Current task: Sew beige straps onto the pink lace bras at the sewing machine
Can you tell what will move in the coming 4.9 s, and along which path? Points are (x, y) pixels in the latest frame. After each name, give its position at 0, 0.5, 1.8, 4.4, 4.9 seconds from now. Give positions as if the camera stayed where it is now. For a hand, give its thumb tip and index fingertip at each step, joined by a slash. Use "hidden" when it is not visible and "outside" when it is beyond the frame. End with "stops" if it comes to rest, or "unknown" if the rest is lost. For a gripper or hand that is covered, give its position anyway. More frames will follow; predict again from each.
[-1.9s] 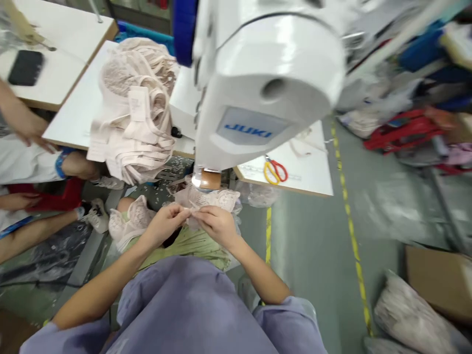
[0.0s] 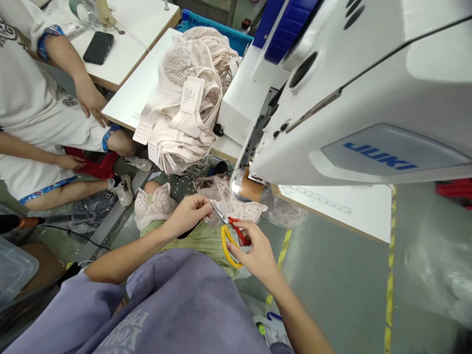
red and yellow scissors: (231, 233) (242, 236) hidden hidden hidden
pink lace bra: (229, 204) (229, 204) (222, 223) (237, 194) (238, 193)
left hand: (216, 205)/(210, 215) (215, 201)/(206, 211) (209, 286)/(234, 217) (229, 206)/(242, 184) (237, 207)/(249, 186)
right hand: (231, 241)/(233, 226) (243, 242)/(242, 231) (252, 222)/(238, 220) (282, 170)/(274, 167) (279, 176)/(273, 173)

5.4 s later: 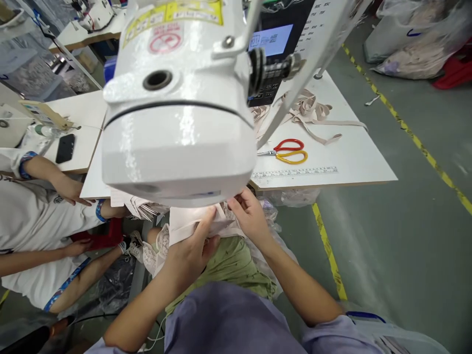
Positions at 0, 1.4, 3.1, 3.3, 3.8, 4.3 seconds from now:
pink lace bra: (204, 220) (235, 244) (242, 264) (243, 249) (237, 240) (226, 245)
beige strap: hidden hidden hidden hidden (256, 125) (247, 204)
left hand: (215, 236)/(212, 206) (188, 245)/(191, 233) (226, 233)/(230, 239) (229, 240)/(231, 250) (231, 245)/(233, 251) (238, 262)/(236, 246)
right hand: (229, 196)/(225, 194) (328, 251)/(324, 232) (251, 232)/(252, 230) (265, 161)/(264, 163) (261, 113)/(259, 117) (258, 197)/(256, 207)

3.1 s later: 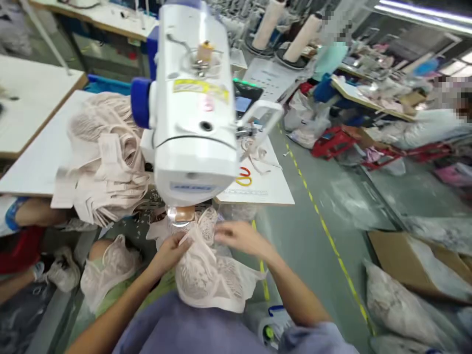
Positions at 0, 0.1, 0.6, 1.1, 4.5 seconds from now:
pink lace bra: (204, 265) (205, 252) (203, 244) (196, 244) (187, 238)
beige strap: hidden hidden (223, 153) (217, 210) hidden
left hand: (194, 238)/(195, 245) (196, 244)/(195, 254) (198, 246)/(198, 254) (204, 259)/(203, 247) (175, 227)/(182, 222)
right hand: (215, 236)/(215, 234) (228, 181)/(227, 183) (228, 146)/(226, 148) (225, 205)/(223, 213) (189, 190)/(188, 193)

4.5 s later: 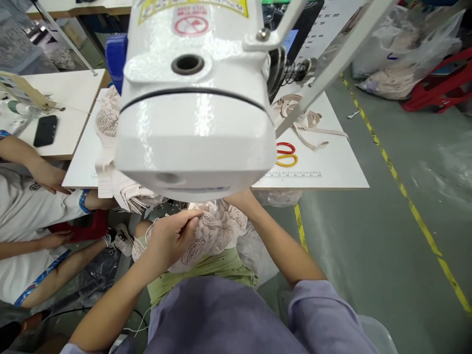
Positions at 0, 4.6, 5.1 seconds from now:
pink lace bra: (209, 231) (208, 252) (242, 259)
beige strap: hidden (225, 288) (276, 239)
left hand: (194, 219)/(203, 213) (186, 236)/(185, 249) (236, 289)/(220, 282)
right hand: (207, 177)/(208, 180) (215, 301)/(208, 314) (298, 201)/(299, 205)

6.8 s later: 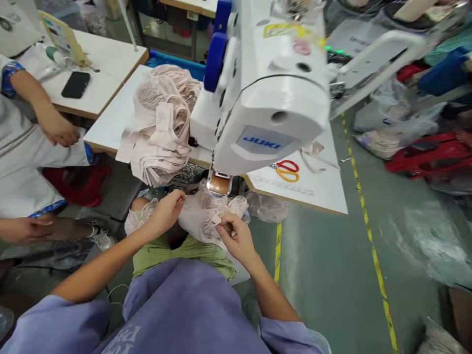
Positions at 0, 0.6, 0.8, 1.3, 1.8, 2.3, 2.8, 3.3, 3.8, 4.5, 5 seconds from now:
pink lace bra: (206, 216) (217, 211) (231, 213) (272, 242) (278, 254) (268, 239) (224, 212) (216, 210) (216, 207) (216, 209) (220, 206)
beige strap: (218, 222) (202, 218) (217, 213) (234, 240) (242, 263) (230, 245) (209, 210) (213, 209) (216, 215) (223, 187) (226, 185)
left hand: (182, 199)/(186, 199) (202, 220)/(197, 227) (200, 220)/(199, 218) unknown
right hand: (218, 224)/(219, 225) (204, 225)/(202, 223) (215, 214)/(212, 213) (230, 269)/(222, 259) (249, 270)/(236, 259) (239, 250)/(227, 247) (216, 214)/(210, 213) (215, 213)/(210, 216) (214, 216)/(208, 218) (223, 191)/(221, 197) (226, 182)/(224, 192)

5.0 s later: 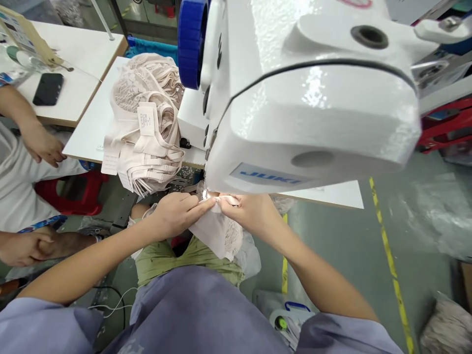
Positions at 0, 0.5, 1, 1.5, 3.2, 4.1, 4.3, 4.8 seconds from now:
pink lace bra: (219, 226) (215, 226) (229, 227) (233, 219) (208, 239) (200, 234) (200, 237) (213, 235)
beige strap: (225, 200) (220, 202) hidden hidden (210, 235) (178, 222) (179, 222) (182, 221)
left hand: (196, 207)/(215, 202) (194, 203)/(215, 203) (205, 212)/(216, 201) (204, 209)/(209, 215) (200, 235)/(201, 239) (172, 224)/(178, 226) (175, 228)/(181, 230) (185, 221)/(181, 234)
right hand: (224, 198)/(223, 208) (224, 205)/(220, 198) (232, 200)/(234, 208) (229, 190)/(225, 180) (205, 255)/(211, 264) (183, 234)/(183, 226) (183, 229)/(182, 220) (265, 190)/(255, 178)

